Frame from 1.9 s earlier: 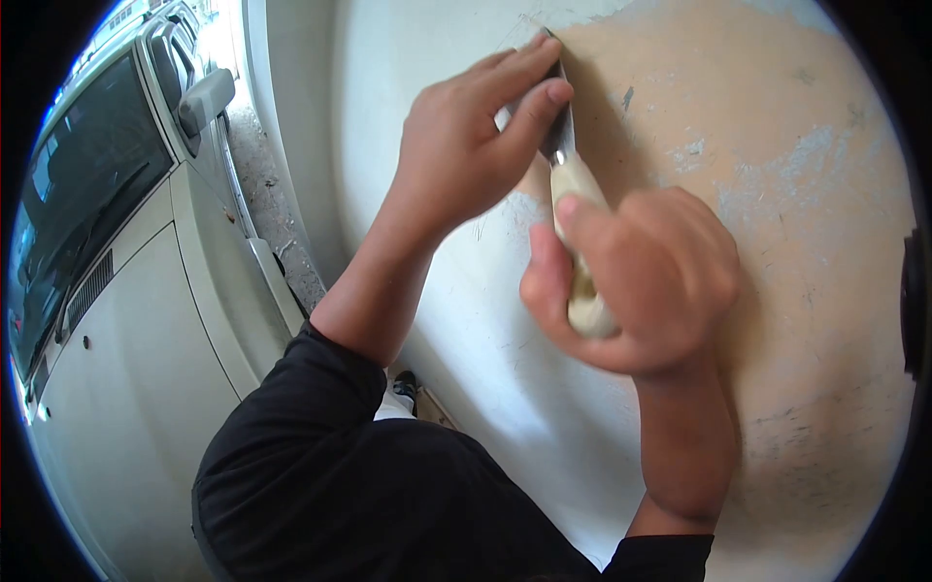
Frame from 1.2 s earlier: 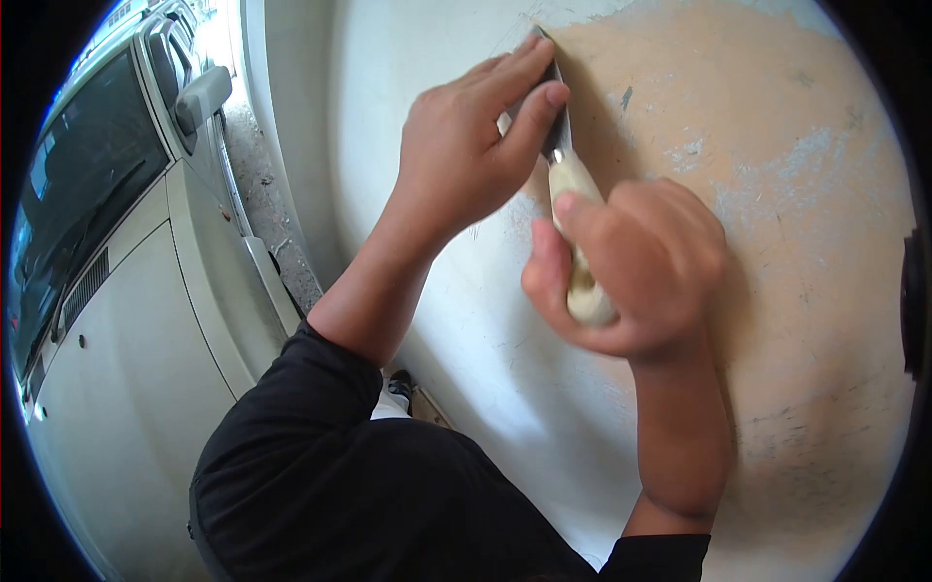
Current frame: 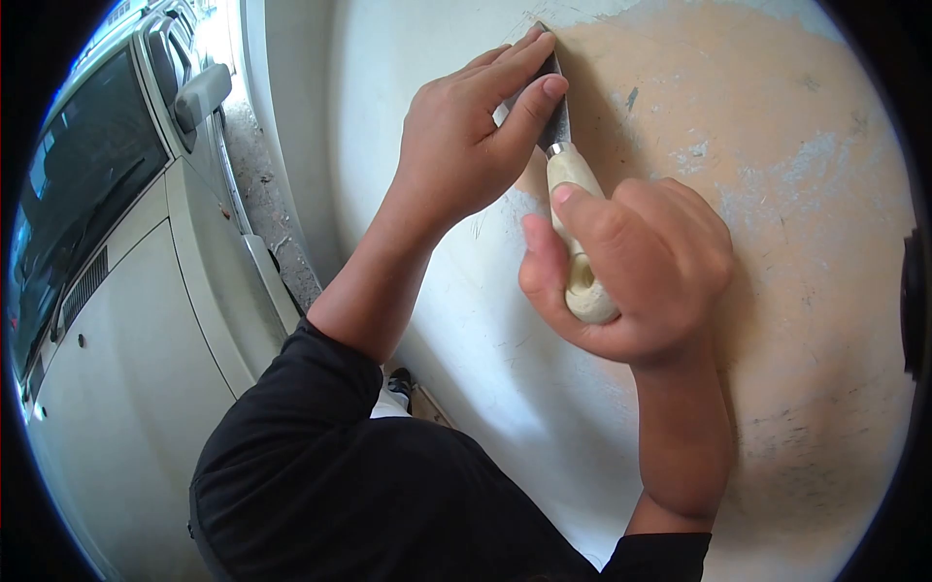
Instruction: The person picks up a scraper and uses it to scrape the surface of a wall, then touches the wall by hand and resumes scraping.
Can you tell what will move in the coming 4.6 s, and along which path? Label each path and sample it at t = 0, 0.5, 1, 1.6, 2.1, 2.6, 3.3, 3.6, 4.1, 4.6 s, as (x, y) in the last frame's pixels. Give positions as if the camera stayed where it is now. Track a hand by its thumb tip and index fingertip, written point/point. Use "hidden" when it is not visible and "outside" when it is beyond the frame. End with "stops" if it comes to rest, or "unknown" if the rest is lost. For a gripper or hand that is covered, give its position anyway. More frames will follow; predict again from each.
metal scraper with cream handle: (556, 137) (569, 146) (566, 150) (568, 136) (560, 140) (566, 147) (552, 156) (514, 343) (514, 319) (506, 302)
left hand: (559, 87)/(548, 46) (563, 94)/(553, 47) (566, 105)/(555, 54) (565, 103)/(554, 50) (557, 96)/(546, 44) (556, 104)/(557, 52) (557, 115)/(546, 55) (499, 330)/(507, 227) (534, 148)/(532, 20) (522, 198)/(551, 66)
right hand: (556, 214)/(560, 199) (556, 226)/(587, 249) (566, 242)/(575, 228) (580, 211)/(584, 197) (577, 213)/(580, 202) (574, 231)/(573, 213) (546, 245)/(563, 232) (493, 446)/(536, 427) (547, 393)/(564, 377) (541, 339)/(554, 335)

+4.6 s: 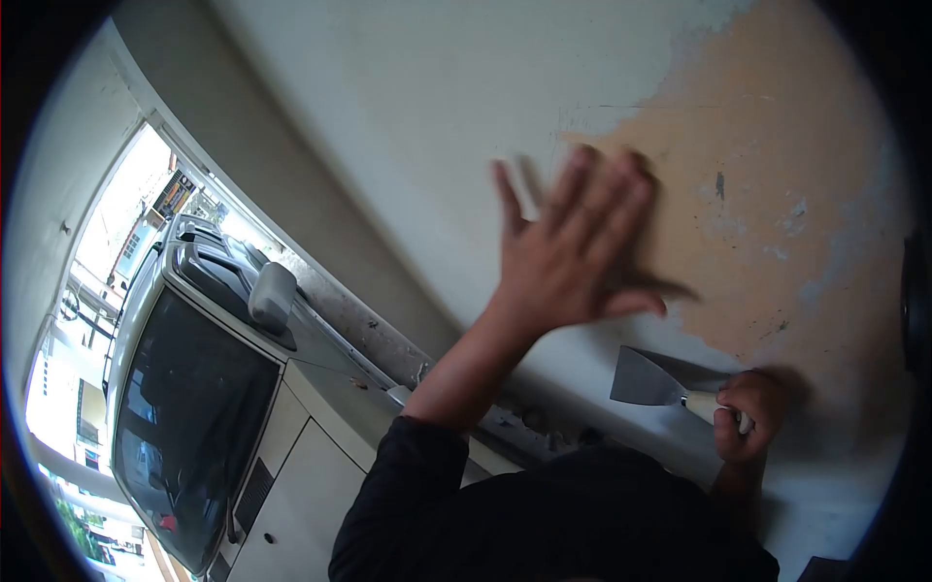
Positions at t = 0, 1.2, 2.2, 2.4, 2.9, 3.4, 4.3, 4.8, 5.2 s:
metal scraper with cream handle: (671, 393) (727, 447) (768, 166) (748, 196) (716, 207) (770, 146) (625, 353) (684, 453) (697, 460)
left hand: (647, 305)/(597, 158) (685, 439)/(661, 430) (586, 429)/(581, 426) (592, 425)/(587, 422) (605, 434)/(603, 433) unknown
right hand: (712, 411)/(721, 400) (729, 484)/(749, 463) (807, 242)/(815, 213) (797, 250)/(789, 236) (797, 250)/(800, 219) (801, 234)/(809, 194) (715, 355)/(720, 331) (698, 488)/(720, 463) (705, 495)/(730, 472)

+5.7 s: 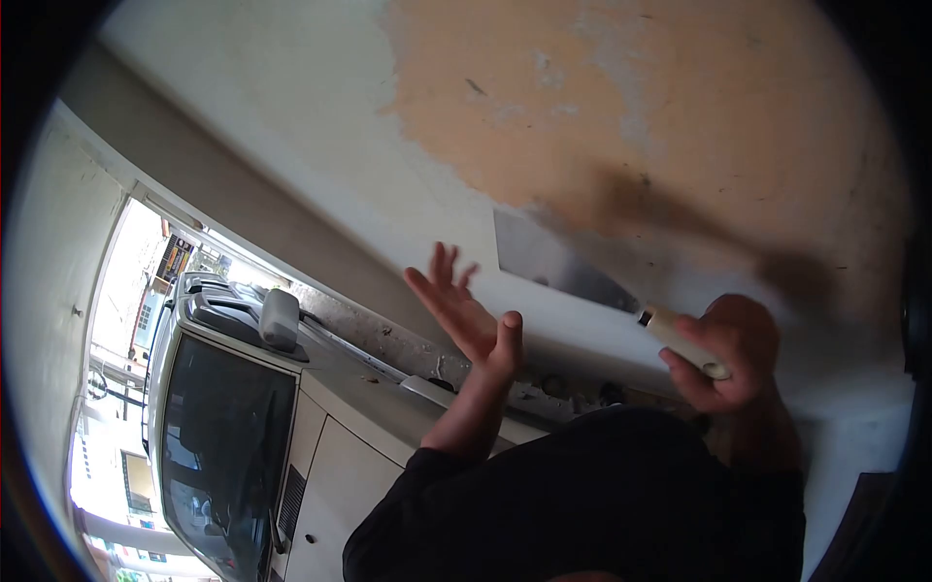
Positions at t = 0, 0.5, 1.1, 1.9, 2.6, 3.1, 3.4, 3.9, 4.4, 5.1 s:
metal scraper with cream handle: (619, 301) (483, 180) (469, 174) (445, 185) (446, 180) (451, 184) (456, 196) (444, 183) (436, 182) (447, 193)
left hand: (522, 314)/(425, 257) (490, 166)/(432, 137) (475, 147)/(402, 121) (502, 155)/(400, 130) (528, 167)/(409, 133) (533, 166)/(398, 131) (531, 158)/(395, 123) (497, 148)/(394, 123) (467, 154)/(388, 128) (447, 150)/(407, 124)
right hand: (664, 347)/(672, 322) (549, 235)/(506, 203) (525, 239)/(495, 216) (493, 278)/(477, 248) (486, 269)/(473, 239) (505, 275)/(486, 259) (503, 273)/(485, 263) (486, 253)/(471, 239) (489, 249)/(445, 202) (497, 279)/(458, 226)

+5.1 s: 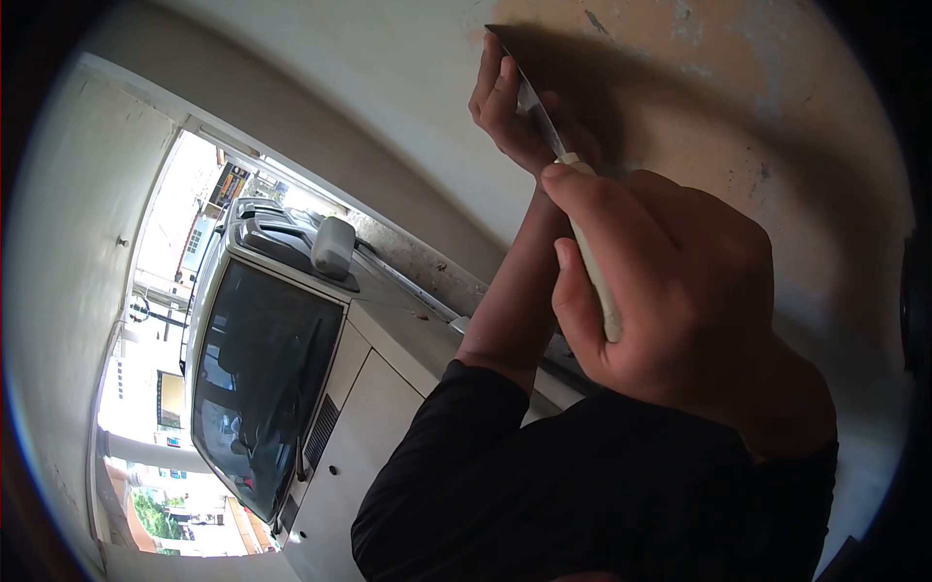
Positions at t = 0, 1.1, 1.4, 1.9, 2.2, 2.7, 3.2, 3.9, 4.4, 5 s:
metal scraper with cream handle: (555, 143) (556, 125) (552, 132) (547, 123) (544, 119) (531, 108) (606, 143) (595, 108) (607, 101) (614, 106)
left hand: (553, 94)/(506, 58) (558, 88)/(500, 54) (555, 88)/(511, 54) (547, 83)/(486, 50) (548, 85)/(495, 56) (537, 77)/(482, 53) (599, 82)/(540, 52) (581, 61)/(520, 32) (585, 58)/(526, 28) (588, 61)/(532, 29)
right hand: (602, 253)/(571, 186) (611, 232)/(580, 169) (602, 250)/(569, 187) (589, 234)/(558, 175) (582, 222)/(552, 166) (578, 200)/(550, 144) (641, 238)/(612, 177) (619, 208)/(571, 143) (624, 202)/(576, 136) (624, 203)/(592, 132)

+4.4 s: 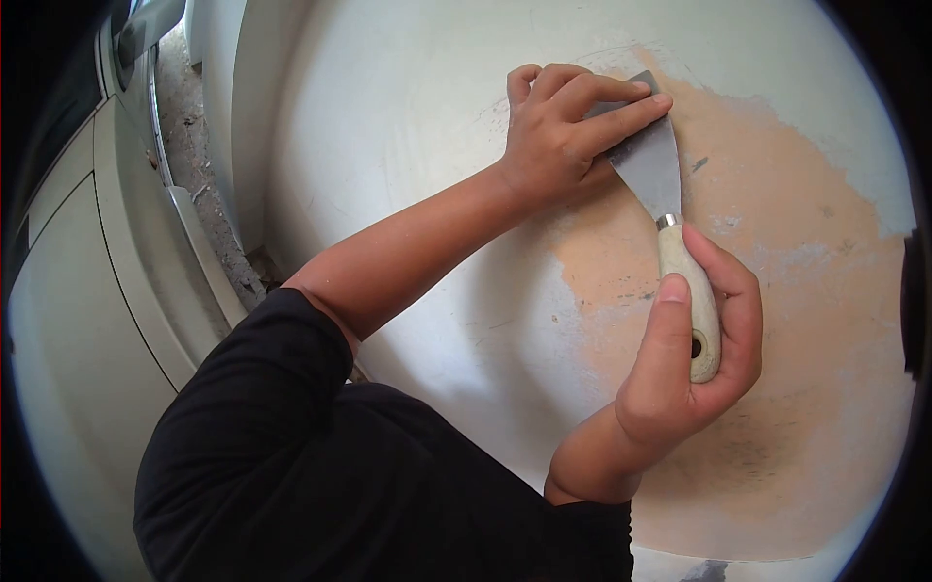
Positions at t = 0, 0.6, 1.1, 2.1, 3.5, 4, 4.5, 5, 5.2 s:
metal scraper with cream handle: (664, 201) (661, 205) (662, 202) (660, 198) (661, 196) (647, 171) (594, 384) (539, 368) (536, 376)
left hand: (629, 137)/(659, 102) (628, 140)/(661, 107) (628, 142)/(661, 107) (626, 141)/(659, 107) (617, 127)/(653, 91) (606, 120)/(644, 83) (615, 198)/(642, 59) (354, 248)/(344, 250) (365, 276)/(339, 286)
right hand: (671, 280)/(691, 228) (667, 278)/(684, 228) (669, 285)/(689, 235) (669, 285)/(687, 237) (668, 267)/(685, 217) (663, 260)/(681, 219) (594, 438)/(603, 414) (536, 419)/(549, 398) (534, 425)/(545, 404)

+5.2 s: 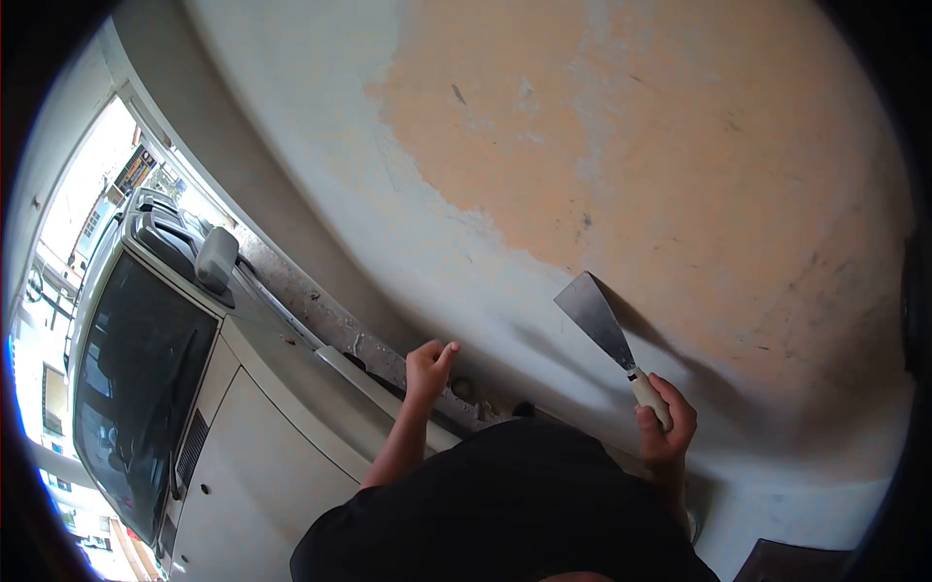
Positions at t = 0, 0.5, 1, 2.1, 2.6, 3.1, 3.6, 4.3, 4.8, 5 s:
metal scraper with cream handle: (622, 356) (661, 458) (676, 514) (688, 484) (675, 498) (689, 492) (764, 434) (502, 100) (448, 37) (464, 89)
left hand: (457, 343)/(445, 361) (640, 396)/(638, 385) (676, 477)/(687, 464) (701, 315)/(707, 249) (700, 314)/(702, 251) (669, 330)/(683, 294) (569, 271)/(561, 235) (452, 214)/(395, 176) (434, 218)/(381, 184) (440, 225)/(377, 190)
right hand: (639, 409)/(649, 380) (664, 498)/(671, 471) (659, 533)/(676, 518) (682, 510)/(689, 501) (674, 521)/(685, 509) (690, 516)/(700, 502) (769, 463)/(790, 441) (561, 36)/(498, 20) outside (518, 53)/(447, 44)

